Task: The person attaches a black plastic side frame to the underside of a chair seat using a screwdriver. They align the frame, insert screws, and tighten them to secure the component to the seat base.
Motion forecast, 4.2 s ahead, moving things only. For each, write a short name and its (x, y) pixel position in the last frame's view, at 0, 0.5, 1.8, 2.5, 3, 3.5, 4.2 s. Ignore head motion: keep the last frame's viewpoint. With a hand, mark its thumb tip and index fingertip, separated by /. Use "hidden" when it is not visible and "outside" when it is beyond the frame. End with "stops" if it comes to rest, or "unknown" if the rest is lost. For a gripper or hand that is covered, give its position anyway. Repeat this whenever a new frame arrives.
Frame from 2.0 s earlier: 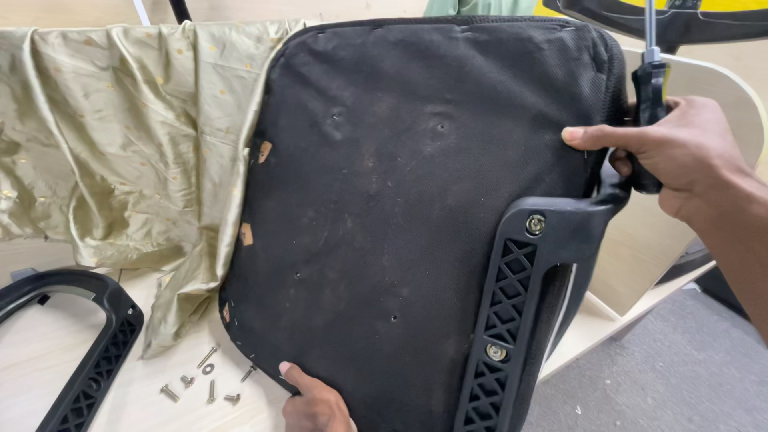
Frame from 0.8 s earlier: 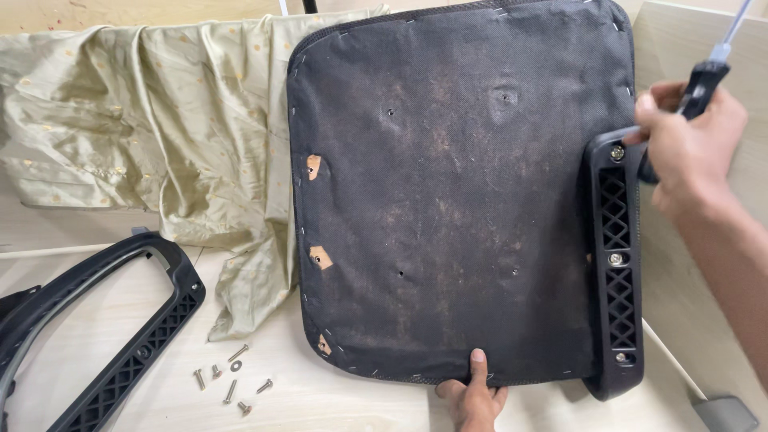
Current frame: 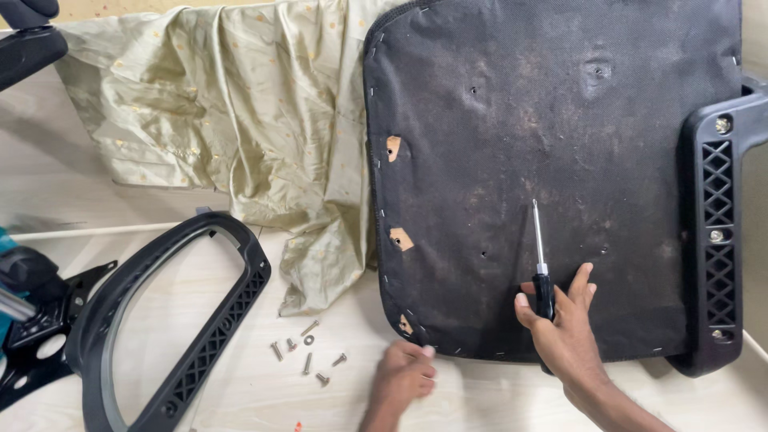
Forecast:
black plastic armrest frame: (174, 324) (164, 298) (248, 336) (260, 317) (259, 319) (265, 315) (241, 304)
black-handled screwdriver: (544, 288) (468, 300) (383, 288) (389, 277) (397, 278) (395, 284) (389, 333)
left hand: (431, 346)/(422, 351) (254, 308)/(215, 301) (302, 345)/(290, 327) (355, 306)/(349, 291) (355, 304)/(354, 294) (362, 306)/(362, 297) (324, 258)/(323, 252)
right hand: (514, 294)/(520, 295) (446, 308)/(449, 308) (362, 278)/(354, 285) (371, 266)/(355, 274) (363, 281)/(375, 295) (362, 296)/(376, 296) (375, 354)/(384, 353)

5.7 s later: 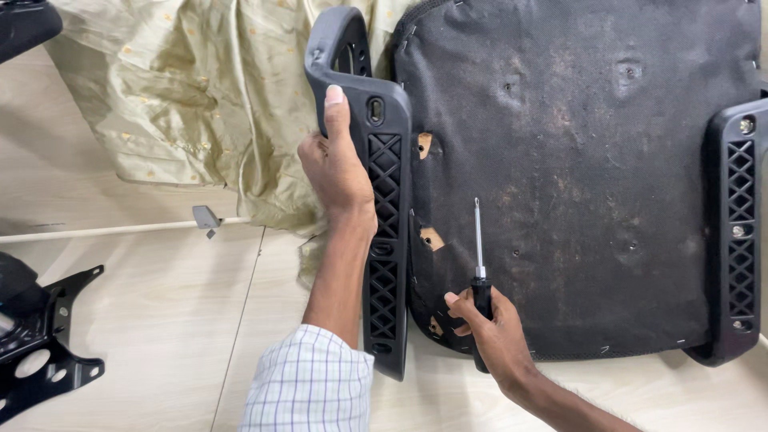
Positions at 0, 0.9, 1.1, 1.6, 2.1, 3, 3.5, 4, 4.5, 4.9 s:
black plastic armrest frame: (374, 198) (290, 192) (284, 197) (288, 191) (347, 181) (380, 219) (399, 220) (398, 224) (412, 222) (417, 220)
black-handled screwdriver: (481, 288) (375, 359) (376, 335) (376, 393) (406, 378) (474, 366) (488, 372) (485, 376) (486, 384) (487, 387)
left hand: (329, 94)/(364, 127) (239, 91)/(257, 152) (233, 94)/(249, 158) (236, 92)/(255, 154) (283, 72)/(319, 127) (368, 168)/(373, 165) (405, 180)/(385, 188) (421, 166)/(411, 174) (417, 140)/(415, 147) (418, 131)/(413, 155)
right hand: (451, 297)/(461, 313) (360, 364)/(384, 374) (359, 341)/(383, 341) (358, 402)/(381, 401) (388, 383)/(399, 391) (462, 346)/(473, 347) (478, 346)/(468, 354) (472, 355)/(469, 362) (457, 343)/(481, 377) (455, 344)/(497, 385)

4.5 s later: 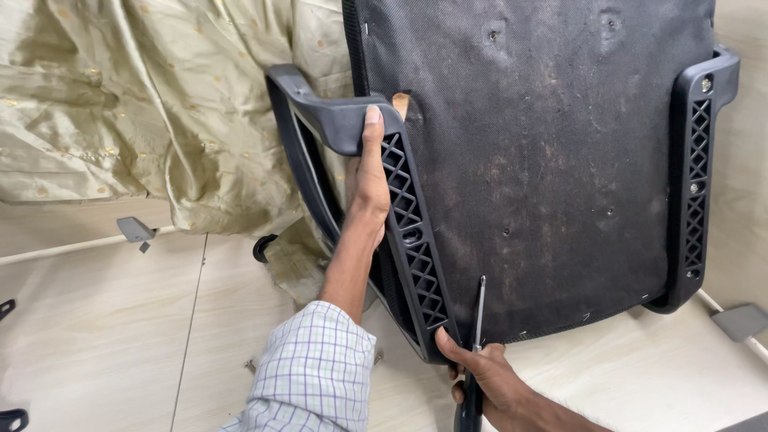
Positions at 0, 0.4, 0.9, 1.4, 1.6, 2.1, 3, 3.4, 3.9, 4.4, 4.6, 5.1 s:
black padded chair seat: (554, 134) (547, 135) (558, 135) (547, 138) (547, 128) (554, 126) (535, 140) (529, 148) stops
black plastic armrest frame: (378, 210) (382, 206) (382, 209) (388, 214) (384, 202) (394, 197) (378, 224) (386, 219) (387, 214) (388, 215) (388, 215) (383, 212)
black-handled screwdriver: (474, 366) (474, 368) (470, 367) (466, 366) (467, 364) (469, 365) (467, 375) (489, 376) (391, 421) (351, 388) (348, 374) (331, 330)
left hand: (377, 117)/(369, 124) (376, 106)/(367, 133) (345, 129)/(368, 136) (334, 108)/(358, 115) (357, 84)/(347, 102) (391, 84)/(395, 91) (357, 120)/(358, 140) (365, 114)/(368, 133) (364, 119)/(363, 128) (366, 119)/(361, 140) (367, 121)/(367, 137) (361, 122)/(353, 141)
right hand: (441, 331)/(465, 358) (438, 332)/(481, 360) (442, 326)/(463, 354) (435, 333)/(460, 350) (452, 324)/(455, 352) (456, 318)/(463, 352) (439, 335)/(465, 363) (450, 352)/(477, 369) outside/(385, 399) (346, 406)/(351, 367) (362, 388)/(359, 360) (365, 382)/(354, 358)

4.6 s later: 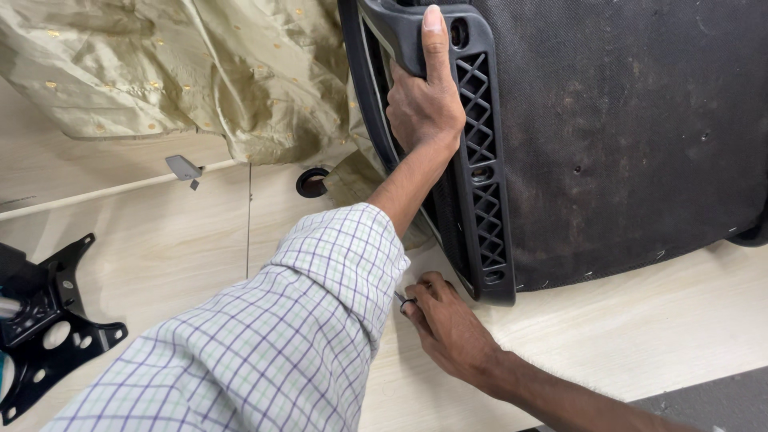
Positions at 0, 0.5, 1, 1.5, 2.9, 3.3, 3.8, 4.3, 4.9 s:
black-handled screwdriver: (408, 306) (390, 263) stops
silver screw: hidden hidden hidden (493, 29) (457, 28) (451, 31) (454, 27) (457, 32) (461, 37)
left hand: (436, 22)/(427, 51) (429, 24)/(410, 56) (431, 12)/(426, 52) (429, 5)/(431, 56) (431, 15)/(428, 65) (423, 18)/(432, 62) (421, 14)/(432, 60) (424, 13)/(428, 57) (419, 10)/(422, 51)
right hand: (415, 321)/(412, 295) (417, 316)/(405, 293) (438, 280)/(438, 256) (506, 41)/(507, 31) (459, 35)/(473, 21) (453, 38)/(472, 32) (459, 37)/(468, 22) (453, 22)/(475, 34) (475, 140)/(488, 147)

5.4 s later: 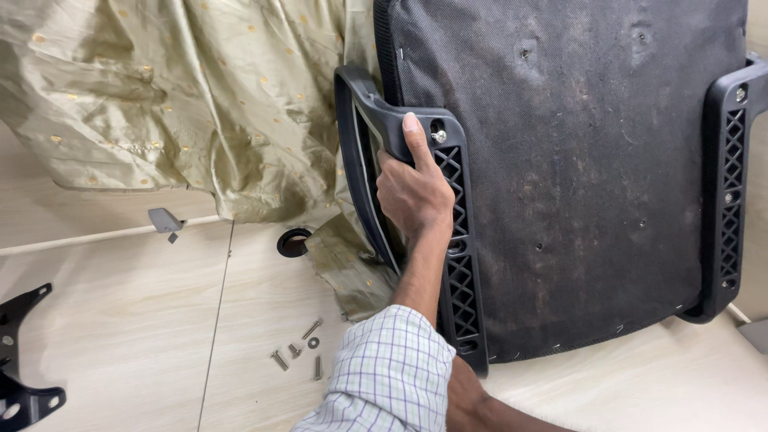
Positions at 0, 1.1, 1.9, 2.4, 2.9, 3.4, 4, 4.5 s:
black-handled screwdriver: hidden (636, 209) (577, 165) (570, 145) (557, 138) (560, 150) (561, 119) (560, 137)
right hand: (397, 381)/(393, 349) (623, 248)/(637, 200) (584, 200)/(598, 169) (585, 172)/(637, 126) (574, 178)/(606, 115) (558, 193)/(617, 138) (579, 128)/(634, 73) (596, 171)/(632, 112)

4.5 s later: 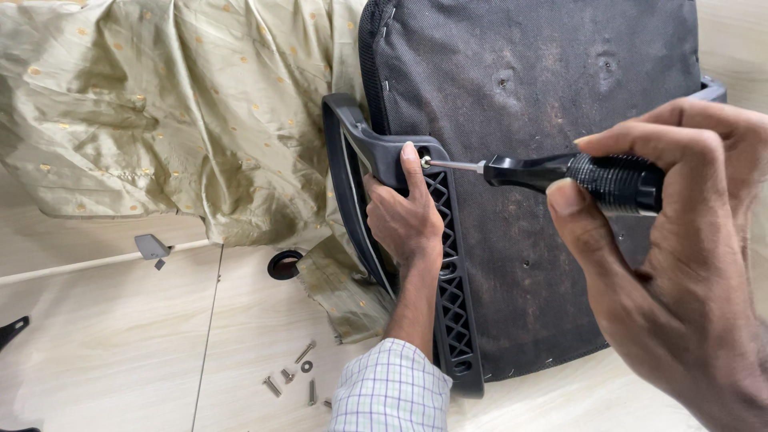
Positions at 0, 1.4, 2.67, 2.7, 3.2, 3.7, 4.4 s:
black-handled screwdriver: (540, 174) (536, 174) (543, 182) (546, 180) (558, 169) (544, 195) (537, 193)
left hand: (408, 148)/(396, 174) (405, 148)/(396, 176) (411, 139)/(414, 175) (411, 139)/(416, 176) (404, 142)/(412, 179) (409, 134)/(418, 176) (403, 136)/(408, 175)
right hand: (575, 199)/(604, 146) (557, 190)/(584, 154) (550, 206)/(598, 160) (551, 205)/(600, 160) (563, 188)/(617, 135) (535, 221)/(574, 189) (587, 227)/(593, 186)

